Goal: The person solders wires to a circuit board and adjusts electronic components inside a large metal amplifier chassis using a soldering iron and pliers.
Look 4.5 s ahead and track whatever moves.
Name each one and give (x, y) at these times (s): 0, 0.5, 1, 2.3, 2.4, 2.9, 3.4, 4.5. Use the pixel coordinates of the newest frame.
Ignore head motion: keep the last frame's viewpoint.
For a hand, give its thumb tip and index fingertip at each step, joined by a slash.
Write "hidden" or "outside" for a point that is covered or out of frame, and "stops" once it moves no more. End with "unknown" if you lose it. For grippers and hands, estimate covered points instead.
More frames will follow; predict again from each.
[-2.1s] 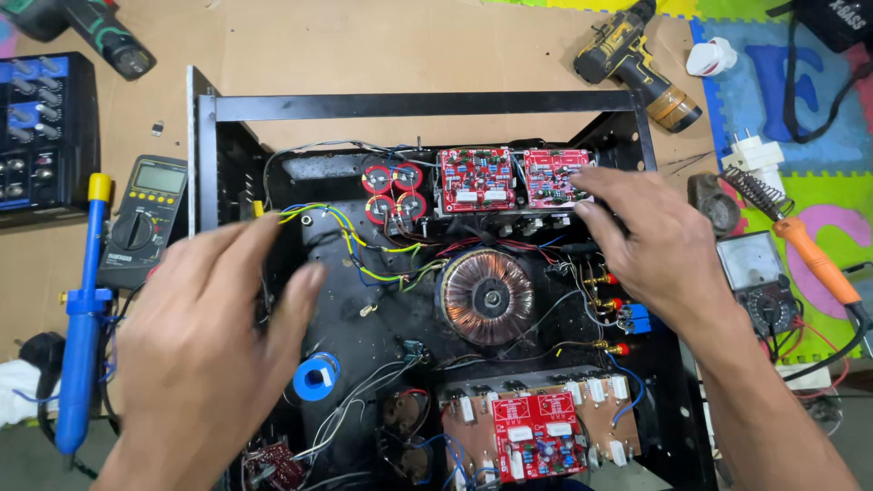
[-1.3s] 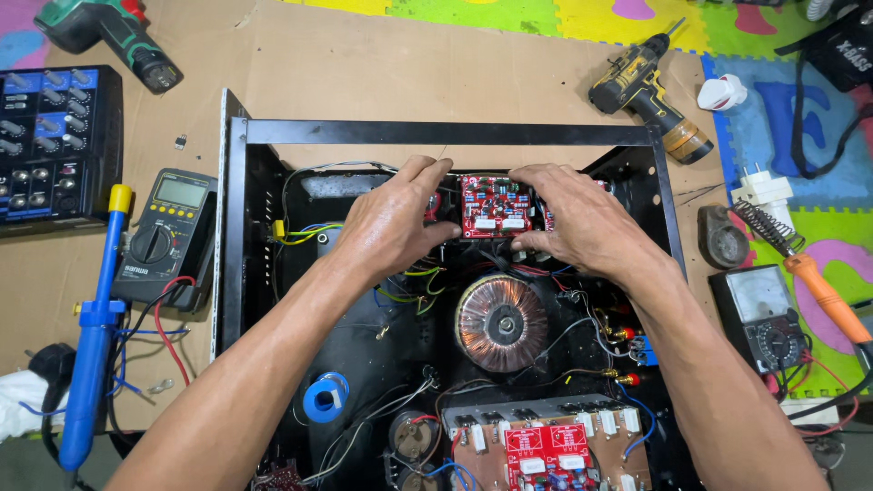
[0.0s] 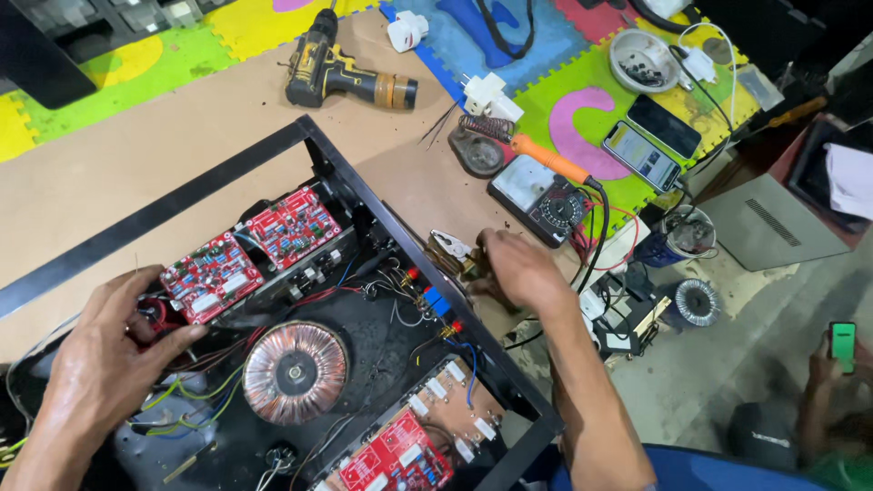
screwdriver with amber handle: (445, 259) (445, 259) hidden outside (3, 317) outside (23, 281) (39, 294)
right hand: (462, 290)/(490, 262) (467, 243)/(476, 234) (475, 253)/(483, 260) (40, 255)/(37, 234) (46, 255)/(43, 233) outside (44, 235)/(60, 226) (68, 279)/(66, 223)

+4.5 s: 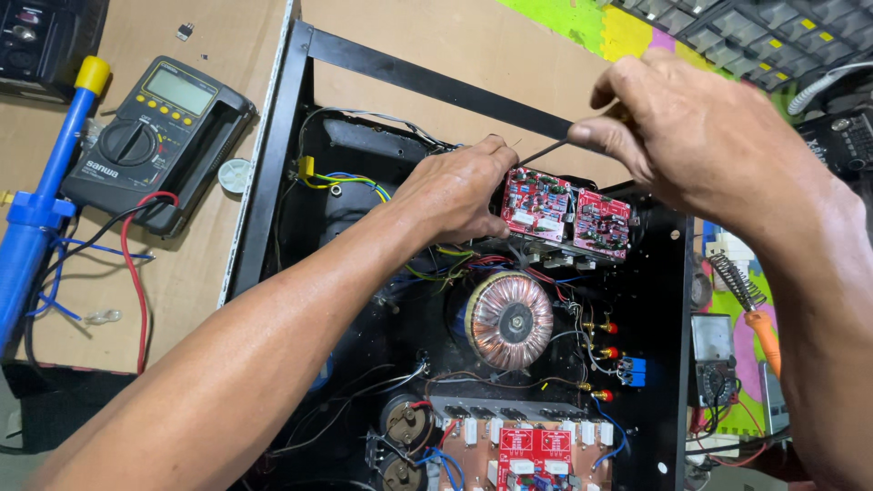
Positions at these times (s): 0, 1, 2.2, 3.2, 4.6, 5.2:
screwdriver with amber handle: (573, 138) (579, 131) (578, 134) hidden (720, 187) (756, 243)
left hand: (508, 241)/(512, 167) (510, 239)/(511, 169) (512, 239)/(512, 169) (438, 202)/(422, 149) (510, 196)/(528, 194) (547, 231)/(564, 216)
right hand: (575, 140)/(618, 108) (591, 122)/(615, 106) (584, 125)/(605, 119) (542, 236)/(543, 194) (703, 182)/(694, 144) (757, 218)/(806, 205)

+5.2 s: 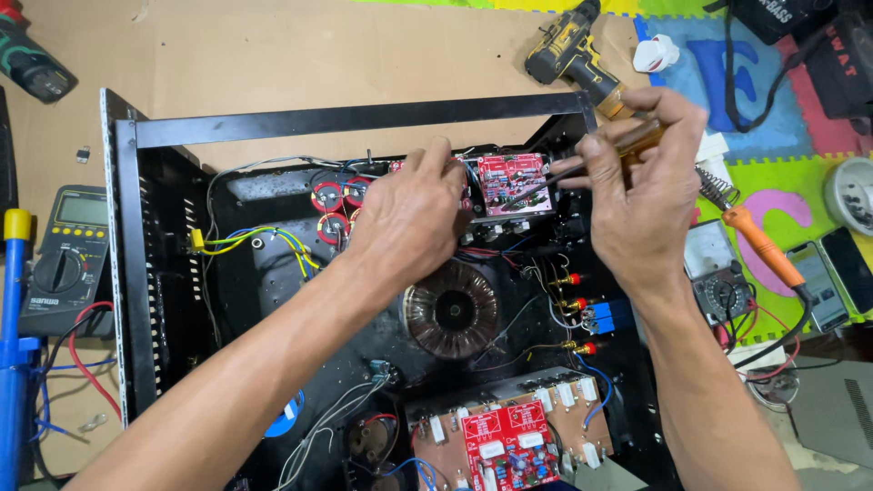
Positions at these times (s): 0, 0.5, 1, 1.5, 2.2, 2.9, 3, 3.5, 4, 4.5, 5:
screwdriver with amber handle: (589, 162) (586, 165) (580, 166) (528, 186) (521, 188) (526, 189) (522, 193) (520, 193) (522, 197) (526, 199) (524, 203)
left hand: (436, 212)/(446, 191) (490, 225)/(462, 172) (488, 223)/(464, 174) (489, 225)/(460, 175) (484, 224)/(475, 174) (483, 221)/(488, 204) (487, 221)/(488, 205) (490, 220)/(486, 208) (495, 216)/(486, 209) stops
right hand: (590, 134)/(627, 104) (574, 151)/(598, 137) (565, 154)/(591, 143) (531, 173)/(577, 164) (521, 178)/(536, 159) (511, 167)/(561, 147) (549, 175)/(533, 160) (542, 184)/(517, 162) (564, 187)/(532, 161) (570, 178)/(547, 165) (553, 185)/(524, 171)

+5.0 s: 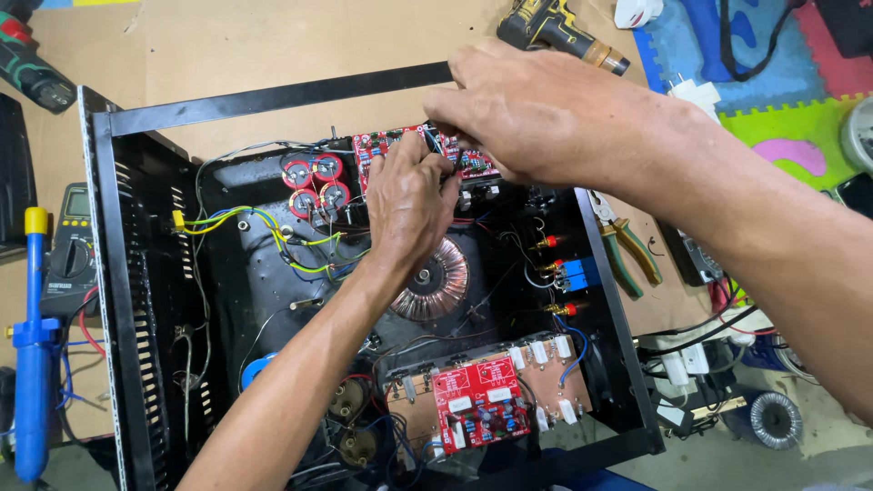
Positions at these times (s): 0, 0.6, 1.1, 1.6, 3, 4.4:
screwdriver with amber handle: (462, 154) (467, 146) (546, 80) (546, 76) (551, 14) (519, 27)
left hand: (458, 180)/(449, 174) (457, 177)/(445, 179) (432, 179)/(431, 183) (449, 180)/(434, 184) (470, 173)/(456, 170) (450, 169)/(440, 181)
right hand: (487, 133)/(459, 122) (474, 135)/(468, 117) (555, 73)/(556, 60) (555, 67)/(560, 55) (535, 26)/(577, 36) (517, 42)/(523, 36)

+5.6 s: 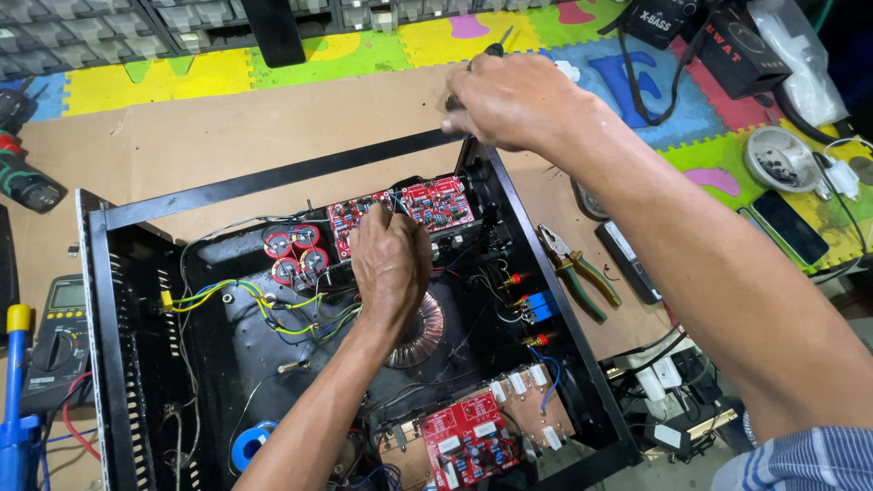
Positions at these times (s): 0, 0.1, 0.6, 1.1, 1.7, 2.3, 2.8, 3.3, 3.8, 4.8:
screwdriver with amber handle: (454, 106) (453, 108) (484, 63) (535, 180) (546, 179) (561, 181) (561, 177) hidden hidden hidden
left hand: (420, 228)/(408, 234) (420, 232)/(410, 232) (419, 227)/(405, 237) (409, 231)/(415, 237) (399, 230)/(413, 238) (416, 236)/(414, 239) (417, 234)/(412, 236) (413, 232)/(412, 239) (400, 230)/(407, 238) (421, 227)/(411, 231)
right hand: (443, 127)/(452, 97) (462, 109)/(457, 106) (490, 25)/(463, 23) (456, 166)/(461, 178) (458, 171)/(465, 175) (450, 168)/(461, 189) (446, 159)/(459, 185) (454, 173)/(465, 185) stops

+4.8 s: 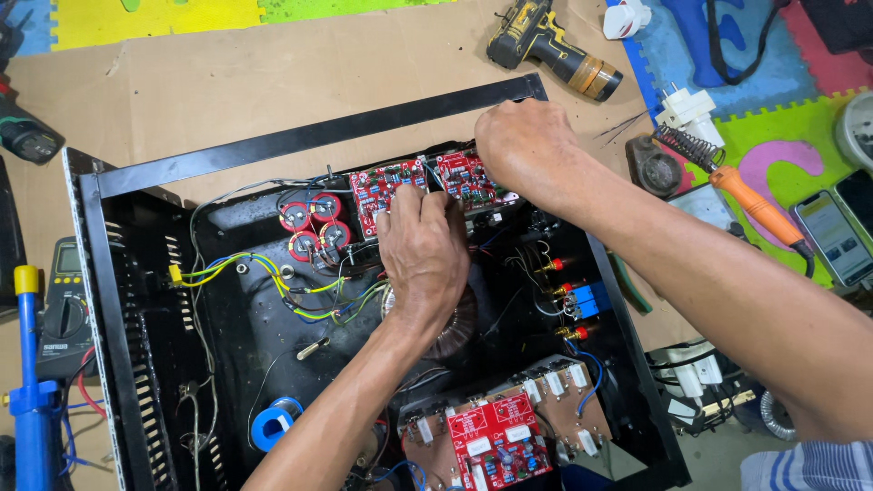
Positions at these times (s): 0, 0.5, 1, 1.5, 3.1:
left hand: (458, 203)/(446, 207) (425, 204)/(424, 203) (409, 232)/(408, 231) (425, 240)/(424, 239) (467, 215)/(473, 230)
right hand: (496, 133)/(507, 152) (485, 142)/(497, 147) (487, 126)/(497, 143) (488, 129)/(497, 143) (493, 228)/(489, 221)

